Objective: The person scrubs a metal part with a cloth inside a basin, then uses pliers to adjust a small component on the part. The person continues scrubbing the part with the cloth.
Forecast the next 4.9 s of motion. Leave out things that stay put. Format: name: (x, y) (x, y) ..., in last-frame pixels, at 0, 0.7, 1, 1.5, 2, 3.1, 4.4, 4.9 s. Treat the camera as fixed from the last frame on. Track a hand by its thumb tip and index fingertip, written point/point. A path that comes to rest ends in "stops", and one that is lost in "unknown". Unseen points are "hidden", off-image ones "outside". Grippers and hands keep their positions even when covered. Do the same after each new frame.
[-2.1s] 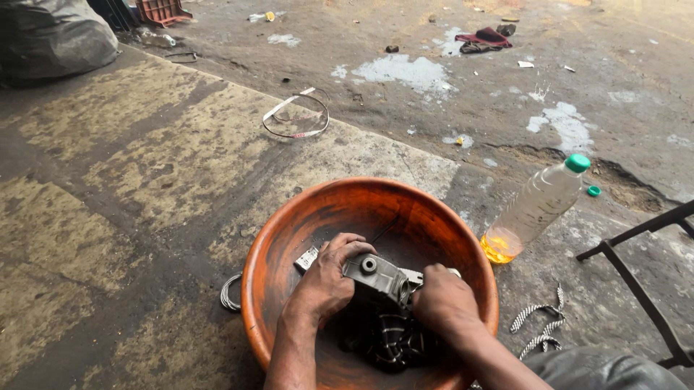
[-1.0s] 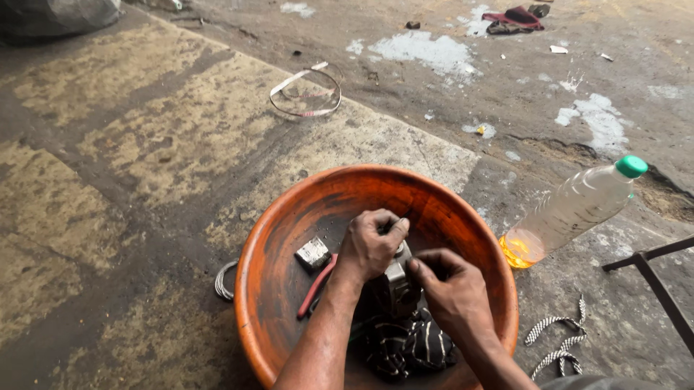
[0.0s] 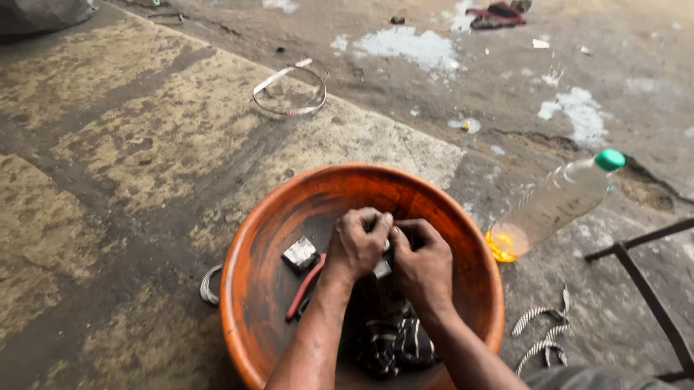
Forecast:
small dark piece of sandpaper: (403, 236) (398, 239) (402, 256) (397, 232) (420, 247) (408, 249) (410, 253) (405, 243)
left hand: (387, 214)/(386, 226) (380, 209)/(378, 222) (378, 210)/(378, 228) (375, 210)/(374, 227) (376, 205)/(374, 224) stops
right hand: (393, 230)/(394, 228) (389, 246)/(397, 236) (391, 256)/(399, 247) (389, 240)/(398, 244) (422, 256)/(422, 248) (399, 244)/(402, 243) (398, 247)/(404, 253) (395, 236)/(403, 240)

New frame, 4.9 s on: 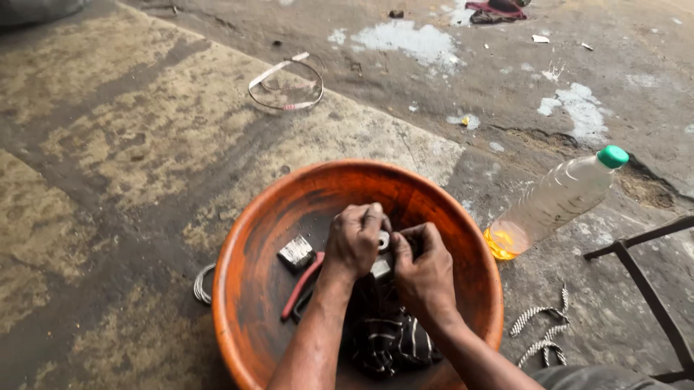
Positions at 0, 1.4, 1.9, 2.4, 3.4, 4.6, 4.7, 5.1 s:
small dark piece of sandpaper: (404, 243) (404, 254) (417, 267) (412, 269) (415, 280) (411, 259) (410, 246) (401, 230)
left hand: (374, 201)/(382, 229) (373, 203)/(382, 229) (372, 201)/(383, 224) (370, 200)/(382, 227) (370, 200)/(380, 226) (369, 200)/(384, 217) (369, 200)/(384, 213) (376, 202)/(391, 208)
right hand: (394, 236)/(402, 240) (394, 253)/(397, 250) (400, 266)/(403, 261) (397, 266)/(406, 262) (403, 282)/(409, 273) (393, 251)/(398, 247) (396, 241)/(399, 240) (392, 224)/(395, 227)

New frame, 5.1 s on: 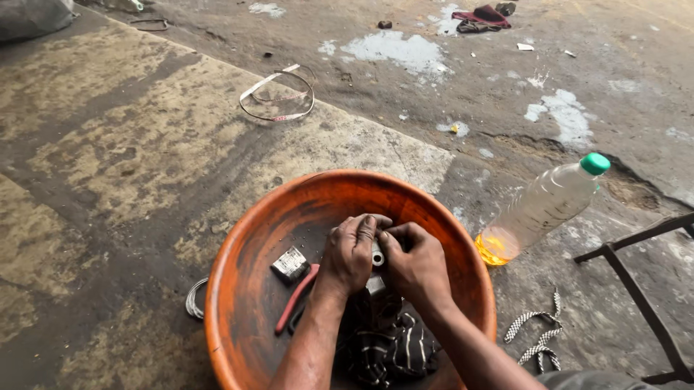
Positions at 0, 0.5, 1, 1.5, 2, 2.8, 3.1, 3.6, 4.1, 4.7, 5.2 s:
black cloth with white stripes: (395, 349) (395, 349) (395, 349) (395, 349) (395, 349) (395, 349) (395, 349) (395, 349) (395, 349) (395, 349) (428, 298)
small dark piece of sandpaper: (393, 239) (402, 279) (397, 253) (393, 251) (402, 283) (396, 252) (399, 248) (400, 245) (399, 248) (431, 282) hidden
left hand: (367, 213)/(383, 218) (360, 208)/(375, 213) (360, 209)/(376, 215) (364, 212)/(378, 217) (363, 209)/(378, 212) (361, 214)/(377, 220) (360, 213)/(376, 217) (358, 213)/(374, 219) (357, 210)/(371, 215) (353, 208)/(370, 216) (346, 205)/(366, 214)
right hand: (384, 234)/(387, 236) (386, 272)/(389, 272) (384, 248)/(388, 250) (383, 245)/(386, 248) (388, 273)/(390, 275) (382, 247)/(384, 250) (388, 246)/(388, 250) (387, 236)/(393, 244) (389, 243)/(395, 241) (419, 277)/(417, 261) (434, 296)/(435, 278)

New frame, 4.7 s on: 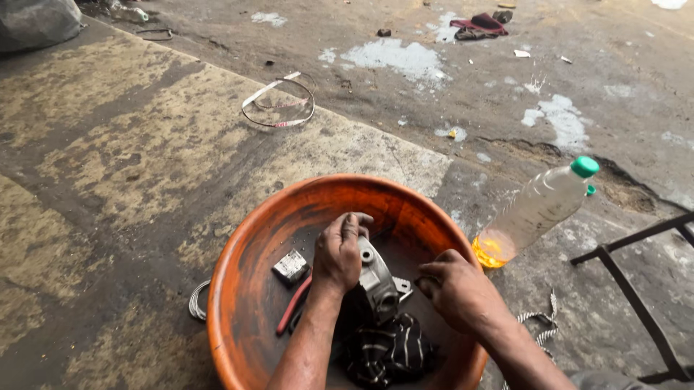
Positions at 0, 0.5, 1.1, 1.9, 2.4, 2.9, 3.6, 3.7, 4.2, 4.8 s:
grey cast metal housing: (376, 282) (374, 279) (373, 282) (356, 276) (362, 277) (367, 289) (376, 278) (374, 279) (375, 273) (377, 273)
black cloth with white stripes: (390, 351) (423, 298) (423, 341) (374, 342) stops
flat metal scraper blade: (402, 287) (402, 287) (402, 287) hidden hidden (407, 252) (387, 262) stops
left hand: (350, 212)/(368, 219) (344, 209)/(364, 217) (348, 214)/(364, 221) (323, 204)/(342, 239) (347, 211)/(341, 250) (340, 210)/(352, 257) (338, 208)/(359, 246) (337, 209)/(360, 246) (337, 212)/(358, 244) (333, 213)/(356, 246)
right hand: (416, 279)/(414, 263) (431, 297)/(431, 280) (432, 318)/(419, 319) (405, 304)/(415, 295) (392, 252)/(386, 242) (412, 257)/(405, 236) (391, 269)/(386, 253) (389, 268)/(386, 256) (387, 264)/(387, 255) (387, 263)/(390, 255)

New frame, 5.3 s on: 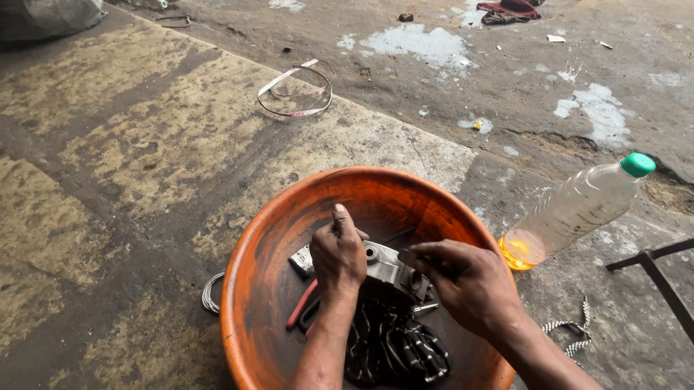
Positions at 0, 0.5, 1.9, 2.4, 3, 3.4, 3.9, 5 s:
grey cast metal housing: (393, 270) (385, 273) (382, 270) (386, 272) (386, 275) (386, 279) (385, 270) (384, 283)
black cloth with white stripes: (396, 344) (396, 344) (396, 344) (396, 344) (396, 344) (404, 347) (388, 272) (463, 282)
flat metal scraper blade: (408, 258) (392, 262) (395, 261) (404, 255) (432, 273) hidden hidden hidden
right hand: (418, 265)/(414, 251) (401, 265)/(395, 254) (402, 266)/(397, 254) (408, 263)/(402, 251) (430, 270)/(433, 266) (426, 347)/(435, 320) (374, 288)/(377, 252) (461, 285)/(458, 275)

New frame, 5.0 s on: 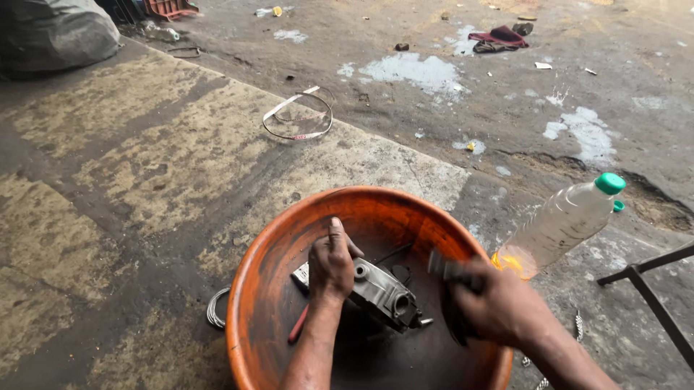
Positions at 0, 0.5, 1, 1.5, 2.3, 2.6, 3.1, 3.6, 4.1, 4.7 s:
grey cast metal housing: (382, 292) (375, 289) (372, 294) (391, 307) (381, 318) (389, 319) (378, 306) (374, 303) (372, 307) (370, 301)
black cloth with white stripes: (455, 290) (412, 306) (390, 379) stops
small dark piece of sandpaper: hidden hidden hidden hidden (439, 306) (409, 288) (406, 299) (400, 297) (391, 287) (393, 285)
left hand: (334, 218)/(358, 257) (335, 218)/(359, 259) (321, 215)/(351, 256) (376, 224)/(387, 263) (360, 261)/(369, 272) (377, 260)/(383, 275) (367, 250)/(372, 262) stops
right hand: (455, 294)/(453, 285) (429, 334)/(405, 300) (438, 288)/(414, 266) (430, 252)/(433, 247) (429, 306)/(432, 289) (400, 299)/(403, 290) (388, 303)/(392, 293) (386, 303)/(392, 292) (384, 298)/(390, 288) (383, 297)/(391, 290)

